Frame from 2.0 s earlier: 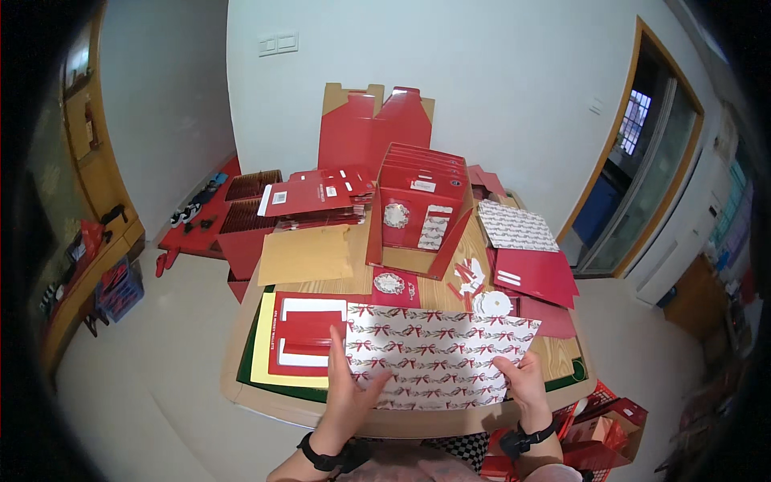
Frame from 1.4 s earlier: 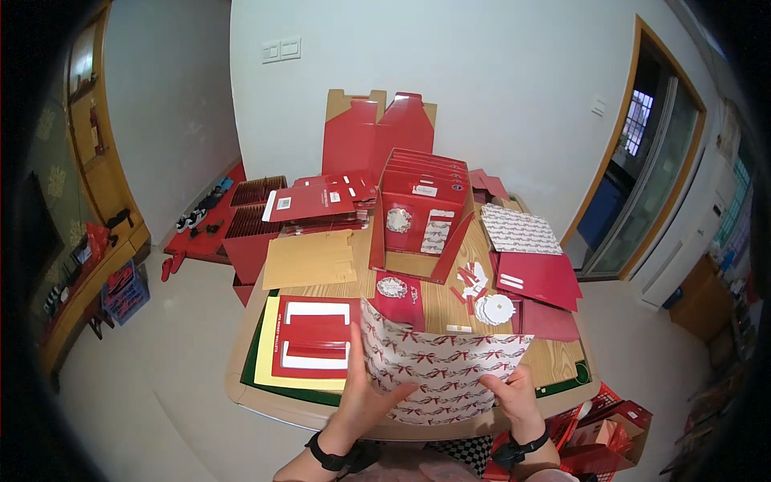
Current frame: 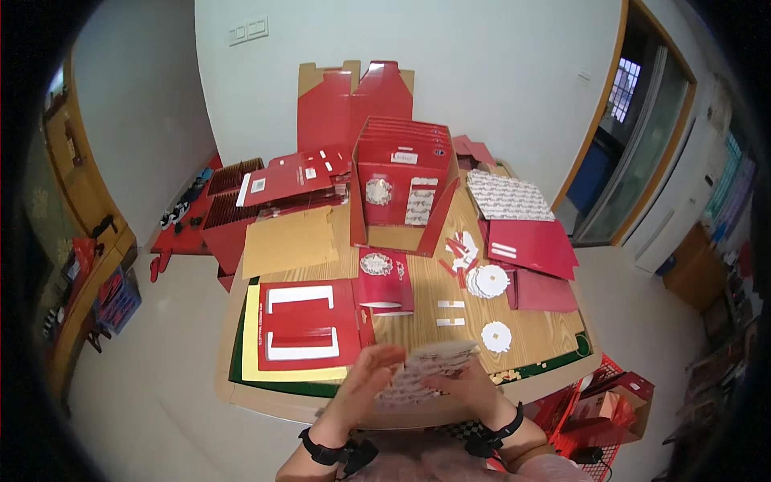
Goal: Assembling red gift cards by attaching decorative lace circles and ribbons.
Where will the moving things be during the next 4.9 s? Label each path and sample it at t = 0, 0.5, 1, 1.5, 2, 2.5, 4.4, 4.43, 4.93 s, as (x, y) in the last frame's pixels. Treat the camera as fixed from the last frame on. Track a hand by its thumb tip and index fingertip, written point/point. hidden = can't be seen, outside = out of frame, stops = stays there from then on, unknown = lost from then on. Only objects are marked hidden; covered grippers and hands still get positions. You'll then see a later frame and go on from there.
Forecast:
white card with red bow pattern: (426, 371) (403, 389) (416, 381) (405, 375) (410, 381) (411, 386) (409, 383) (409, 383) (400, 384)
red greeting strip with white back: (451, 322) (451, 322) (451, 322) (450, 320) (424, 360) (411, 358) (410, 356) (410, 356) (403, 358)
left hand: (401, 379)/(401, 355) (388, 360)/(399, 360) (411, 371)/(412, 359) (402, 368)/(408, 358) (410, 368)/(412, 359) (413, 371)/(414, 371) (411, 369)/(413, 366) (411, 369)/(413, 366) (399, 369)/(398, 370)
right hand: (421, 382)/(411, 362) (417, 386)/(404, 384) (430, 397)/(418, 393) (464, 321)/(464, 317) (447, 362)/(445, 356) (422, 376)/(428, 369) (422, 373)/(426, 365) (421, 373)/(425, 365) (452, 374)/(452, 369)

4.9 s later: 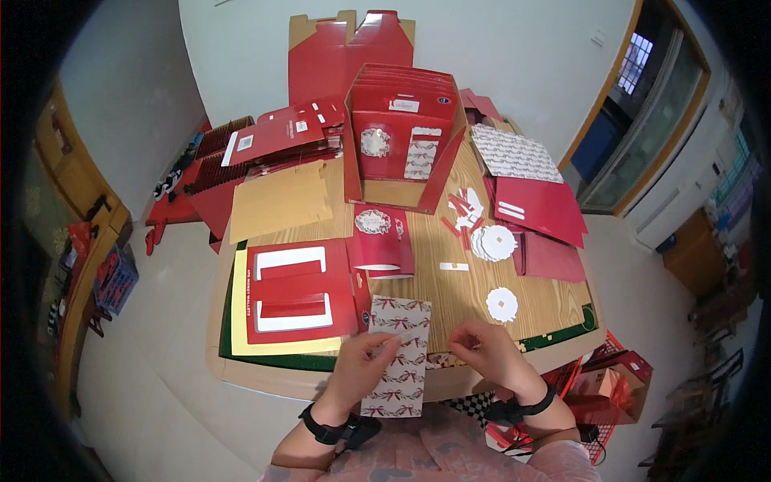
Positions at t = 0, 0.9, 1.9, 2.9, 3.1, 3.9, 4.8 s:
white card with red bow pattern: (398, 357) (395, 359) (413, 364) (413, 354) (407, 352) (416, 359) (415, 362)
red greeting strip with white back: (401, 340) (401, 339) (430, 347) (433, 331) (431, 335) (421, 343) (418, 340)
left hand: (396, 341)/(396, 341) (391, 342)/(394, 343) (408, 344)/(417, 349) (409, 345)/(414, 342) (397, 337)/(408, 340) (413, 351)/(400, 309) (412, 356)/(415, 340)
right hand: (454, 346)/(454, 340) (471, 354)/(467, 348) (447, 352)/(446, 338) (441, 338)/(444, 327) (450, 340)/(448, 329) (433, 349)/(437, 335) (429, 346)/(431, 332)

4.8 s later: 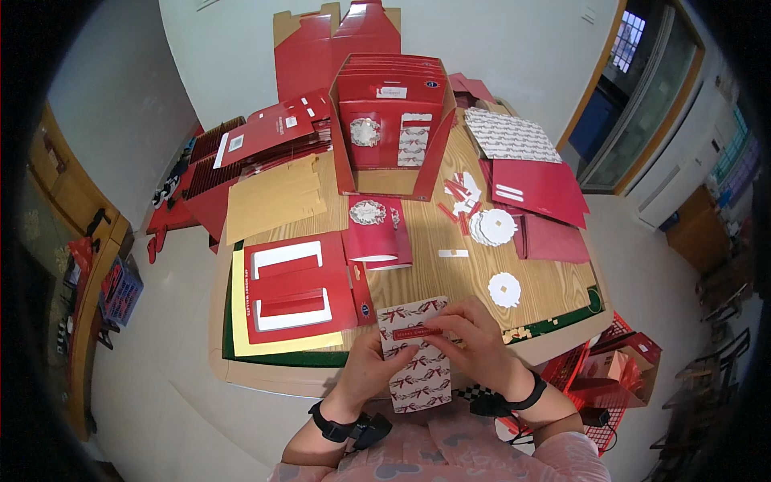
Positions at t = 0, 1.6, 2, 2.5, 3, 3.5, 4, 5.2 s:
white card with red bow pattern: (417, 354) (418, 355) (421, 353) (422, 355) (420, 353) (415, 334) (386, 220) (386, 228)
red greeting strip with white back: (416, 333) (417, 334) (423, 323) (422, 323) (420, 327) (412, 304) (383, 184) (389, 207)
left hand: (414, 348)/(416, 332) (417, 333)/(421, 324) (404, 326)/(410, 322) (412, 339)/(416, 326) (408, 338)/(412, 325) (411, 343)/(415, 334) (375, 242)/(383, 241) (365, 257)/(353, 243)
right hand: (431, 337)/(431, 323) (431, 332)/(429, 324) (438, 326)/(448, 305) (427, 332)/(431, 320) (437, 328)/(436, 323) (437, 330)/(431, 320) (443, 203)/(440, 171) (505, 119)/(504, 115)

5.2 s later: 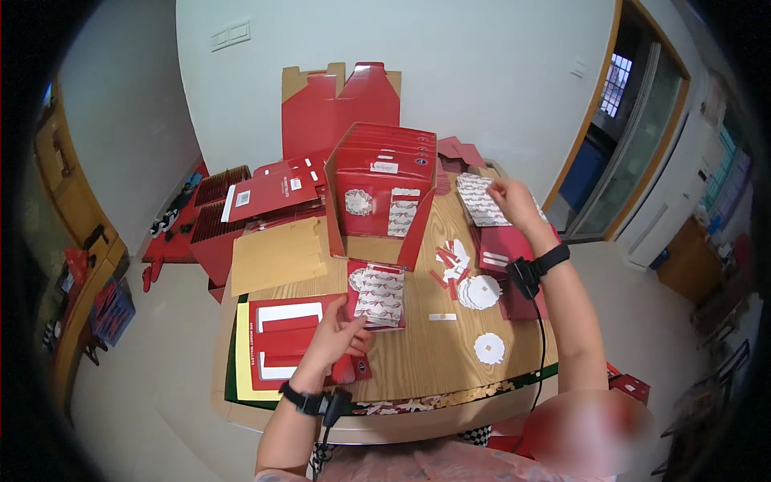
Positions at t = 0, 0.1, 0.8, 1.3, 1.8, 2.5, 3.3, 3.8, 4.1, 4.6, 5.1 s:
white card with red bow pattern: (494, 201) (494, 201) (494, 201) (501, 201) (509, 174) (409, 361) (434, 404) (418, 414) (405, 428) (402, 422) (399, 397)
left hand: (360, 320)/(350, 306) (361, 330)/(354, 311) (367, 359)/(368, 340) unknown
right hand: (491, 191)/(490, 187) (492, 210)/(493, 209) (475, 225)/(483, 225) (477, 222)/(482, 223) (520, 169)/(522, 174) (449, 376)/(456, 353) (457, 379)/(456, 365) (448, 383)/(443, 363) (406, 411)/(396, 370) (409, 400)/(401, 386) (412, 407)/(400, 399)

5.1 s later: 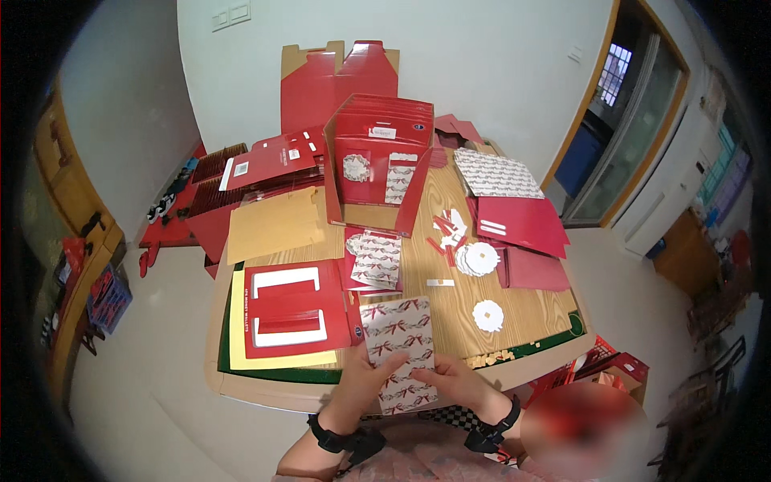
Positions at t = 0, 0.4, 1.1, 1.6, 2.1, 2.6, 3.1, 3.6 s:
red greeting strip with white back: (440, 282) (440, 282) (440, 282) (443, 285) (417, 345) (418, 349) (409, 348) (435, 349)
left hand: (396, 349)/(398, 339) (394, 350)/(393, 338) (394, 351)/(393, 338) (399, 349)/(404, 341) (410, 353)/(412, 353) (412, 356)/(412, 355) (397, 356)/(403, 356) (411, 357)/(418, 360)
right hand: (411, 374)/(399, 367) (411, 372)/(402, 367) (426, 357)/(422, 358) (452, 288)/(453, 280) (433, 353)/(434, 342) (436, 348)/(438, 340) (464, 360)/(458, 353) (452, 354)/(451, 344)

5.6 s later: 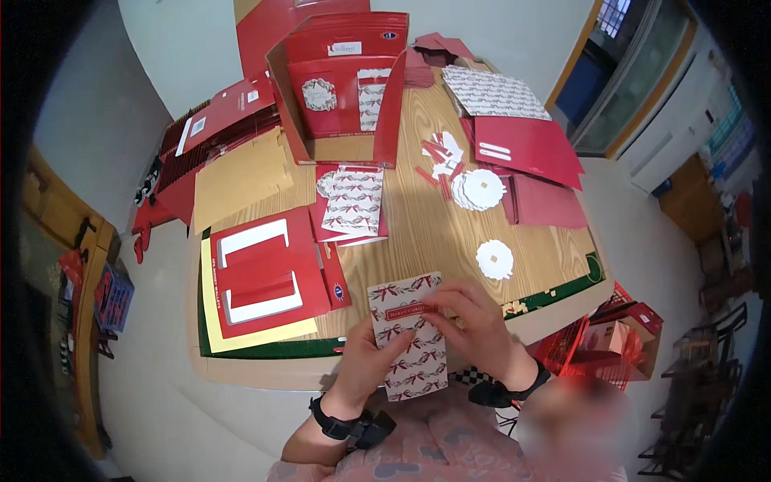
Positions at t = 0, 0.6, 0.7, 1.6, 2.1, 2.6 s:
left hand: (410, 334)/(410, 314) (408, 318)/(408, 307) (413, 320)/(413, 307) (413, 328)/(412, 317) stops
right hand: (430, 314)/(431, 298) (431, 310)/(436, 290) (432, 311)/(433, 298) (535, 219)/(534, 200) stops

